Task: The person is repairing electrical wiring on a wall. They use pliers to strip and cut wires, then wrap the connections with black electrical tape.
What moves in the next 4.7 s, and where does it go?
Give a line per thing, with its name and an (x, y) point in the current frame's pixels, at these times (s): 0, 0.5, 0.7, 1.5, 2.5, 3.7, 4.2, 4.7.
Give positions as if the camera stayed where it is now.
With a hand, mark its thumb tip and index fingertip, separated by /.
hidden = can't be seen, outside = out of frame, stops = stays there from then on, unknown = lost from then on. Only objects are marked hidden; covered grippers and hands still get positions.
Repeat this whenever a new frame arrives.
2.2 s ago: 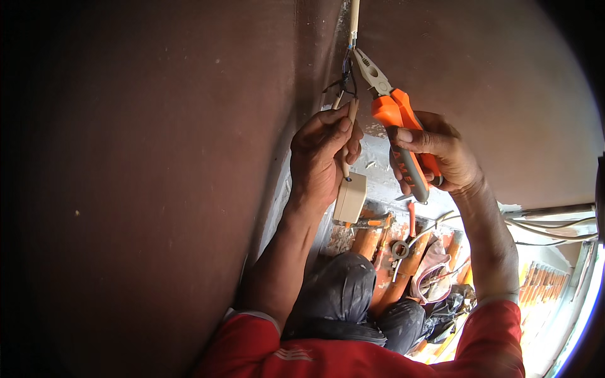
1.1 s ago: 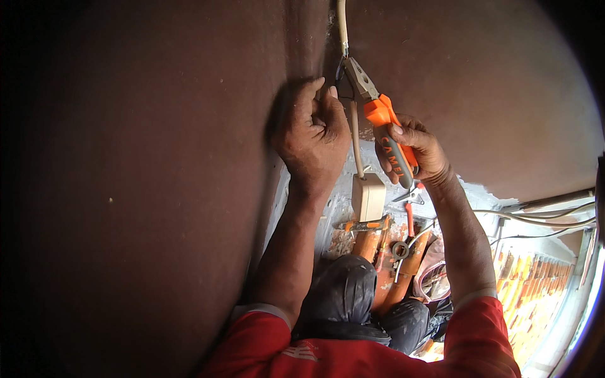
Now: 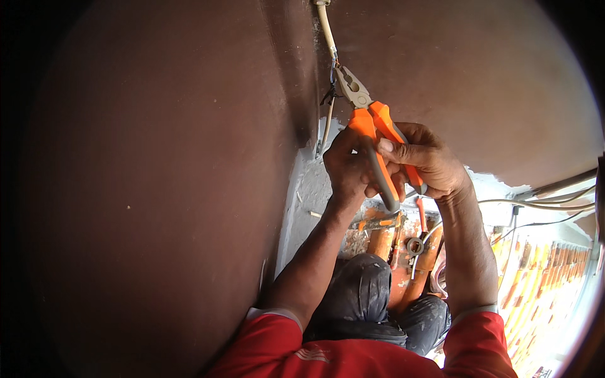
orange-handled pliers: (372, 121) (345, 126) (340, 125) (333, 123) (375, 114) (370, 111) (321, 107) (376, 112)
cream junction box with short cable: hidden (364, 114) (365, 113) (367, 115) hidden (368, 178) (373, 171) (342, 187)
left hand: (368, 139)/(371, 120) (345, 139)/(352, 118) (344, 141)/(349, 121) (351, 141)/(353, 123) (362, 136)/(372, 128) (358, 136)/(363, 121) (351, 161)/(364, 152) (325, 137)/(332, 123)
right hand: (380, 138)/(368, 143) (342, 139)/(338, 151) (334, 146)/(342, 158) (326, 136)/(321, 155) (392, 124)/(370, 136) (384, 118)/(371, 138) (310, 117)/(301, 140) (378, 132)/(378, 126)

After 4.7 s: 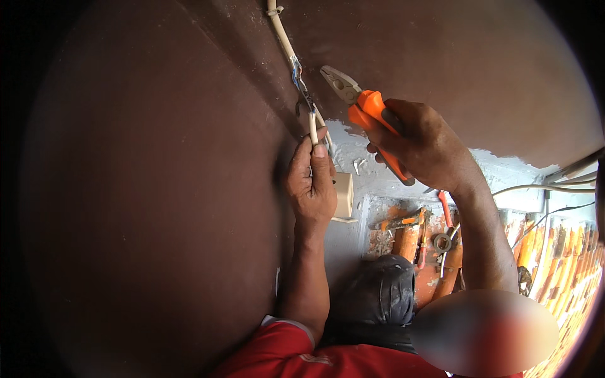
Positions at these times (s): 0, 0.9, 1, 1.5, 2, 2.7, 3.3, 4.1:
orange-handled pliers: (367, 110) (361, 97) (361, 100) (365, 112) (364, 103) (353, 117) (354, 117) (327, 127)
cream junction box with short cable: (342, 194) (352, 193) (351, 193) (360, 184) (351, 114) hidden hidden hidden
left hand: (319, 144)/(327, 128) (324, 145)/(331, 134) (327, 143)/(332, 133) (344, 141)/(337, 124) (359, 130)/(350, 115) (395, 148)/(369, 131) (378, 147)/(371, 140) (341, 154)/(338, 137)
right hand: (370, 132)/(373, 123) (375, 116)/(387, 107) (372, 120)/(384, 113) (371, 128)/(380, 130) (378, 133)/(385, 132) (367, 129)/(356, 131) (369, 126)/(352, 134) (314, 164)/(324, 154)

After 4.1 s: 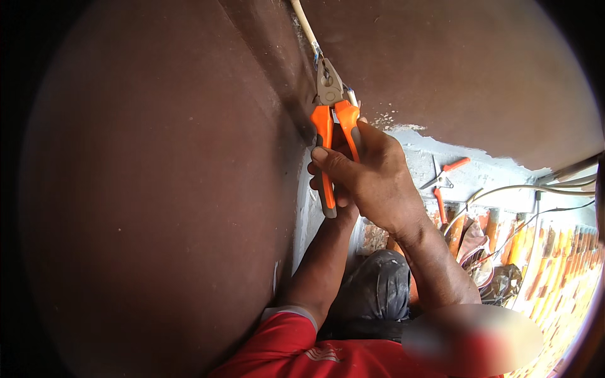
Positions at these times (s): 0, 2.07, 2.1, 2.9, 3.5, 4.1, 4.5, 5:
orange-handled pliers: (334, 117) (386, 116) (386, 114) (366, 99) (389, 82) stops
cream junction box with short cable: hidden (353, 180) (353, 181) (335, 190) (385, 164) (392, 160) (395, 160) (397, 156)
left hand: (342, 147)/(338, 129) (347, 139)/(347, 120) (345, 140)/(347, 122) (334, 141)/(344, 129) (378, 120)/(368, 97) (383, 114)/(373, 93) stops
right hand: (320, 155)/(328, 146) (391, 147)/(390, 136) (395, 144)/(398, 131) (369, 115)/(369, 91) (407, 103)/(409, 87) (410, 102)/(413, 83) (407, 106)/(413, 85) (407, 95)/(410, 80)

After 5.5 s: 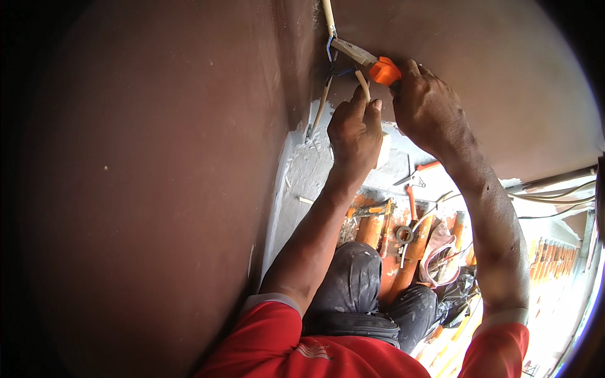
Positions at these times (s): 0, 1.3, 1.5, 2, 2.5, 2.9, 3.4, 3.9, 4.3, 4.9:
orange-handled pliers: (384, 71) (392, 81) (385, 78) (385, 75) (385, 80) (381, 77) (382, 75) (384, 76) (382, 75) (437, 258)
cream junction box with short cable: (383, 149) (381, 142) (385, 145) (390, 151) (386, 154) (375, 164) (371, 167) (366, 167) (370, 161) (362, 154)
left hand: (378, 105)/(368, 83) (374, 102)/(368, 108) (379, 106)/(371, 115) (384, 105)/(378, 114) (374, 108)/(373, 112) (368, 115)/(365, 117) (366, 119)/(363, 118) (365, 119)/(361, 117) (366, 113)/(363, 116) (343, 114)/(337, 113)
right hand: (391, 88)/(403, 68) (403, 103)/(414, 87) (397, 102)/(411, 82) (395, 98)/(411, 81) (391, 100)/(406, 87) (388, 96)/(402, 82) (397, 90)/(405, 80) (393, 93)/(402, 78) (391, 87)/(398, 73) (432, 255)/(421, 256)

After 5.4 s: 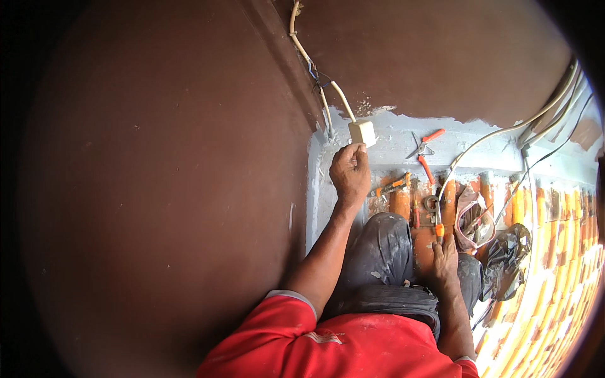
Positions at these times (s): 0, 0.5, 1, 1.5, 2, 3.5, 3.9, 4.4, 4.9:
orange-handled pliers: (440, 232) (429, 232) (428, 229) (426, 238) stops
red voltage tester screwdriver: (416, 214) (416, 214) (416, 214) (416, 214) (417, 212) (348, 58) (350, 57) (419, 161) (430, 216)
left hand: (362, 147)/(362, 145) (398, 183)/(396, 184) (366, 165)/(358, 163) (359, 174)/(358, 167) (370, 187)/(370, 177) (380, 192)/(373, 182) (379, 192)/(372, 182) (377, 192)/(371, 182) (373, 191)/(369, 182)
right hand: (433, 245)/(441, 239) (421, 239)/(434, 237) (418, 240)/(432, 235) (428, 232)/(433, 230) (421, 217)/(424, 223) (374, 39)/(359, 50) (375, 38)/(361, 49) (432, 178)/(428, 173) (435, 229)/(434, 227)

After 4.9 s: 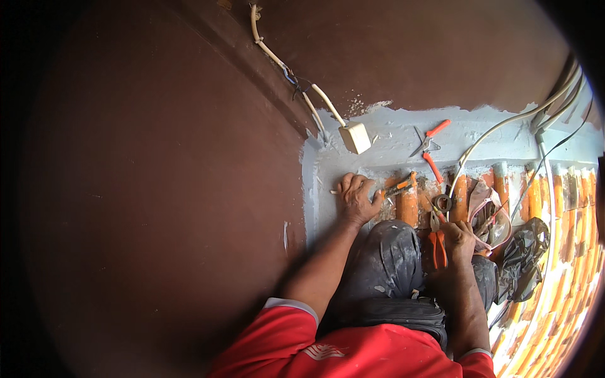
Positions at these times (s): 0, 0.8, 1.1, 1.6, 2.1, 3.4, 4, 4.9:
red voltage tester screwdriver: (441, 216) (441, 215) (440, 213) (425, 213) (423, 216) (425, 224) stops
roll of black electrical tape: (442, 203) (442, 203) (442, 203) (442, 203) (442, 203) (445, 204) (437, 202) (451, 220)
left hand: (377, 193)/(372, 184) (376, 190)/(374, 183) (375, 188)/(373, 181) (379, 193)/(374, 187) (379, 192)/(375, 187) (388, 187)/(387, 184) (438, 204)/(446, 189) (438, 211)/(444, 196)
right hand: (446, 229)/(445, 227) (446, 231)/(445, 215) (437, 233)/(436, 224) (429, 238)/(428, 224) (429, 238)/(424, 225) (440, 210)/(442, 208) (436, 221)/(437, 211) (443, 240)/(446, 224)

